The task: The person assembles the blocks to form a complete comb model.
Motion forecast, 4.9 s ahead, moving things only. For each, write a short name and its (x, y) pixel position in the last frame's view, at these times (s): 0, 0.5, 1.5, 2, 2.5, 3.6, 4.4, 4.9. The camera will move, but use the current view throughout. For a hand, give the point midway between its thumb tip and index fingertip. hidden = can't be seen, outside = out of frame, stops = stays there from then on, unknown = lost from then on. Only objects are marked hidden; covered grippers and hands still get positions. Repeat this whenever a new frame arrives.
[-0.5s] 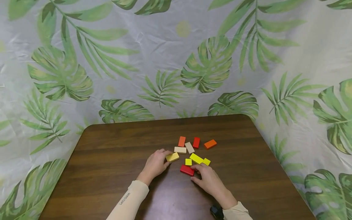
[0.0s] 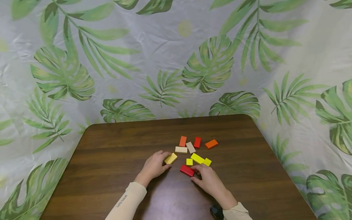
pale yellow rectangular block: (171, 159) (172, 161) (173, 161) (167, 156) (159, 145) (161, 143) stops
long red rectangular block: (187, 170) (187, 172) (186, 174) (186, 174) (185, 174) (184, 174) (179, 176) (170, 167)
left hand: (175, 159) (176, 161) (176, 161) (170, 155) (163, 145) (164, 144) stops
right hand: (194, 174) (194, 175) (193, 177) (193, 177) (192, 177) (189, 173) (183, 176) (175, 167)

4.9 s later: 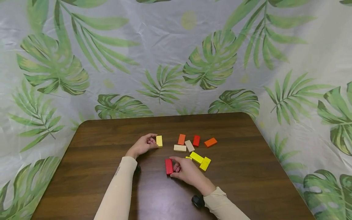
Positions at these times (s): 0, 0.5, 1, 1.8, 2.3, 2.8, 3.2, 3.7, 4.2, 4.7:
long red rectangular block: (169, 167) (164, 160) (162, 155) (161, 153) stops
right hand: (174, 166) (169, 158) (167, 155) (166, 152) stops

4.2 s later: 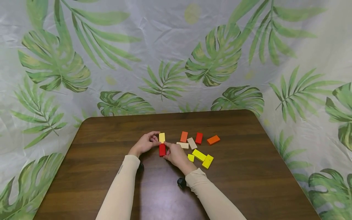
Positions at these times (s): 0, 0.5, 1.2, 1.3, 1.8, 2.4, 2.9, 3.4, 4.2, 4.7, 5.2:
right hand: (167, 149) (169, 149) (183, 145) (184, 145) (186, 146) (186, 147) (185, 148) (185, 146) (181, 148) stops

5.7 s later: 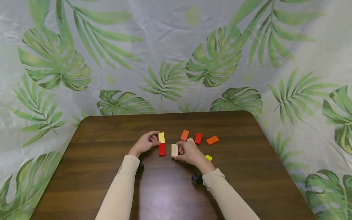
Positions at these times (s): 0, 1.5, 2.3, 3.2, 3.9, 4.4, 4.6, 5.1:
striped natural wood block: (174, 150) (164, 162) stops
left hand: (164, 137) (164, 137) (164, 137) (164, 137) (166, 138) (165, 139) (165, 140) (166, 148)
right hand: (179, 151) (168, 162) (166, 162) stops

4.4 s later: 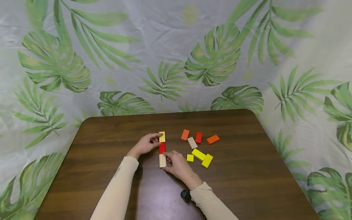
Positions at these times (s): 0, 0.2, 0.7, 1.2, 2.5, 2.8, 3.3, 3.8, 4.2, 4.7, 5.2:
left hand: (166, 139) (165, 140) (167, 147) (167, 151) stops
right hand: (166, 161) (166, 161) (166, 160) (167, 161) (196, 159) (195, 159) (193, 161) (194, 161) (193, 162) (192, 162) (191, 164)

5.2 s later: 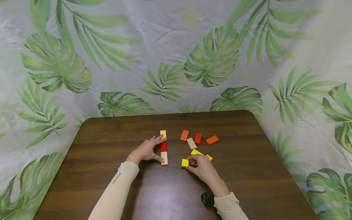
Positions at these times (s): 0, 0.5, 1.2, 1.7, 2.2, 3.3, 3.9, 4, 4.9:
small yellow cube: (185, 163) (181, 166) (174, 169) (170, 169) (168, 169) (166, 166) stops
right hand: (190, 164) (186, 166) (179, 169) (176, 169) (174, 169) (172, 167) stops

